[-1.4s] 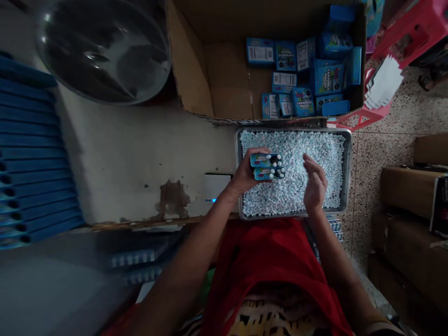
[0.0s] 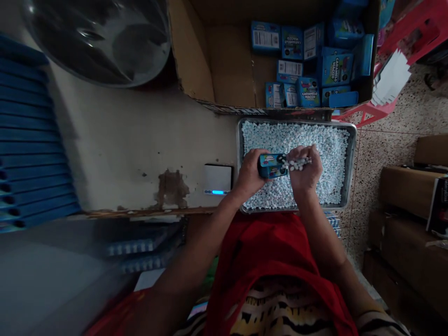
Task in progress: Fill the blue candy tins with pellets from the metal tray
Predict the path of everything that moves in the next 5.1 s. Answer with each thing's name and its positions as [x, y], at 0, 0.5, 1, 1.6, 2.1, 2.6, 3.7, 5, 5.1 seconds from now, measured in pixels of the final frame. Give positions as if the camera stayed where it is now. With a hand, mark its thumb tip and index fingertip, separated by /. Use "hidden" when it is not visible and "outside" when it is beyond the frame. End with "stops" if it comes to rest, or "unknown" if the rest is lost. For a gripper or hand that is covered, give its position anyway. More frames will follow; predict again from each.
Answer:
pair of blue candy tins: [272, 165] [237, 154] [200, 135] [154, 112] stops
blue candy tin: [290, 95] [290, 95] [290, 95] [293, 96] [291, 91] hidden [248, 163] [272, 171] [271, 169]
blue candy tin: [309, 92] [309, 92] [310, 94] [314, 87] [342, 69] [290, 140] [246, 153] [270, 161] [270, 158]
left hand: [273, 177]/[268, 155] [245, 169]/[232, 143] unknown
right hand: [318, 138]/[304, 157] [300, 170]/[306, 173] [313, 92]/[306, 74] [321, 91]/[317, 73] [336, 74]/[353, 57] [290, 167]/[299, 123] [268, 153]/[274, 139] [306, 164]/[287, 166] [311, 169]/[297, 165]

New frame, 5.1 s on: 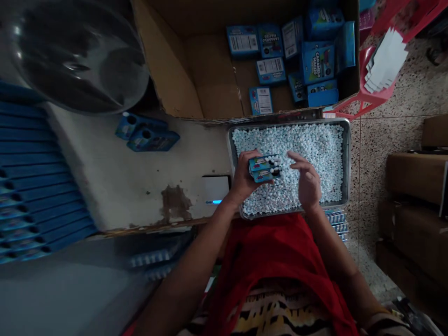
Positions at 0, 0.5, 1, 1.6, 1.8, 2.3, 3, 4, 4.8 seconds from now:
blue candy tin: [265, 175] [258, 177] [261, 184] [260, 172] [263, 182] [257, 183] [264, 181] [264, 180] [248, 178]
blue candy tin: [262, 163] [254, 167] [259, 173] [257, 160] [262, 169] [256, 171] [262, 168] [263, 167] [244, 166]
left hand: [275, 181]/[259, 158] [263, 180]/[249, 161] [271, 193]/[260, 168] [271, 187]/[259, 155] [272, 193]/[263, 163] [258, 184]/[254, 166] [271, 188]/[259, 161] [275, 187]/[260, 164] [257, 183]/[245, 160]
right hand: [301, 174]/[288, 169] [288, 156]/[289, 154] [291, 168]/[279, 179] [296, 178]/[298, 167] [281, 182]/[286, 166] [297, 161]/[287, 170] [304, 169]/[296, 164] [296, 156]/[284, 173] [298, 169]/[299, 170]

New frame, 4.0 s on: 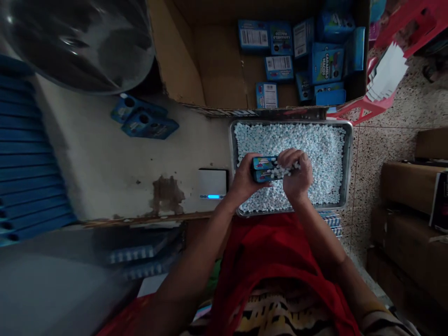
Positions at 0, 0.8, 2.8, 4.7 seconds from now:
blue candy tin: [266, 175] [251, 172] [193, 128] [193, 128]
blue candy tin: [265, 162] [248, 159] [175, 117] [175, 117]
blue candy tin: [267, 95] [267, 95] [260, 74] [249, 159]
blue candy tin: [330, 97] [330, 97] [336, 125] [264, 166]
left hand: [276, 184]/[262, 160] [258, 178]/[247, 154] [274, 103]/[248, 31] [275, 169]/[245, 161]
right hand: [303, 151]/[289, 168] [300, 167]/[301, 168] [325, 134]/[338, 125] [268, 165]/[263, 167]

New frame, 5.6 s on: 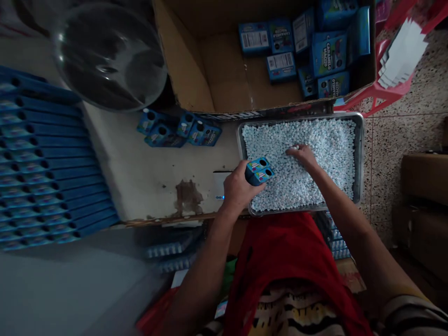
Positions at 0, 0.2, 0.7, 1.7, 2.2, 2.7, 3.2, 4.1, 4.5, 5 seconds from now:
blue candy tin: [257, 166] [261, 164] [281, 173] [263, 166] [276, 173] [274, 160] [255, 163] [270, 161] [282, 160] [251, 159]
blue candy tin: [262, 175] [267, 173] [284, 182] [266, 178] [279, 183] [278, 172] [260, 174] [274, 173] [284, 172] [257, 172]
left hand: [263, 183]/[252, 165] [269, 182]/[258, 162] [287, 187]/[282, 166] [267, 183]/[259, 162] [280, 190]/[278, 167] [285, 177]/[274, 151] [259, 179]/[250, 158] [280, 179]/[267, 156] [287, 178]/[278, 154] [263, 183]/[250, 155]
right hand: [286, 150]/[289, 152] [300, 145]/[295, 157] [319, 154]/[303, 166] [292, 155]/[296, 151] [314, 155]/[294, 158] [298, 178]/[307, 162] [285, 153]/[289, 151] [312, 172]/[285, 169] [298, 178]/[308, 163] [295, 153]/[295, 158]

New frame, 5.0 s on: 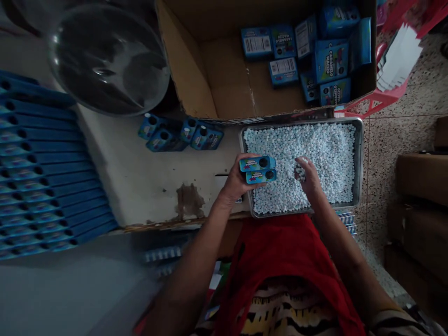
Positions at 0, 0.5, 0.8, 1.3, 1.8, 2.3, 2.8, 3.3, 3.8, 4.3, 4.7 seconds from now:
blue candy tin: [255, 163] [275, 168] [274, 169] [262, 159] [253, 161] [265, 168] [276, 169] [206, 176] [176, 168] [121, 153] [121, 153]
blue candy tin: [261, 176] [279, 179] [277, 181] [267, 171] [261, 172] [272, 178] [281, 178] [219, 181] [192, 172] [146, 157] [146, 157]
blue candy tin: [331, 60] [331, 60] [331, 60] [331, 60] [331, 60] [331, 60] [331, 60] [331, 60] [329, 60] [316, 66] [310, 116]
left hand: [267, 187]/[254, 159] [279, 188]/[272, 165] [279, 193]/[270, 166] [264, 186]/[250, 160] [248, 187]/[237, 156] [268, 187]/[253, 165] [278, 188]/[267, 168] [213, 182]/[182, 175] unknown
right hand: [297, 157]/[297, 162] [307, 146]/[299, 165] [316, 144]/[310, 158] [308, 169]/[313, 169] [286, 172]/[293, 161] [294, 161]/[294, 170] [277, 154]/[278, 174] [291, 155]/[294, 169] [321, 68]/[348, 43] [301, 91]/[336, 24] [296, 133]/[323, 85]

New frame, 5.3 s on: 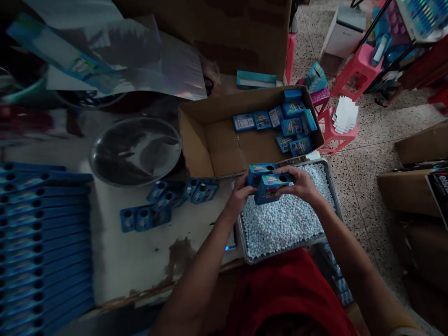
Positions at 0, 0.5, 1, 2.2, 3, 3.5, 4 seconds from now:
blue candy tin: [261, 174] [264, 203] [240, 213] [252, 206] [268, 205] [266, 206] [259, 202]
blue candy tin: [272, 188] [269, 212] [246, 220] [263, 213] [273, 213] [271, 215] [265, 210]
left hand: [254, 184]/[258, 175] [273, 227]/[264, 205] [253, 226]/[239, 216] [271, 222]/[252, 208] [274, 220]/[264, 206] [272, 221]/[264, 205] [268, 212]/[256, 198]
right hand: [273, 197]/[274, 175] [266, 219]/[276, 206] [255, 200]/[258, 189] [298, 184]/[298, 187] [297, 190]/[292, 198] [283, 190]/[279, 199] [288, 204]/[279, 214]

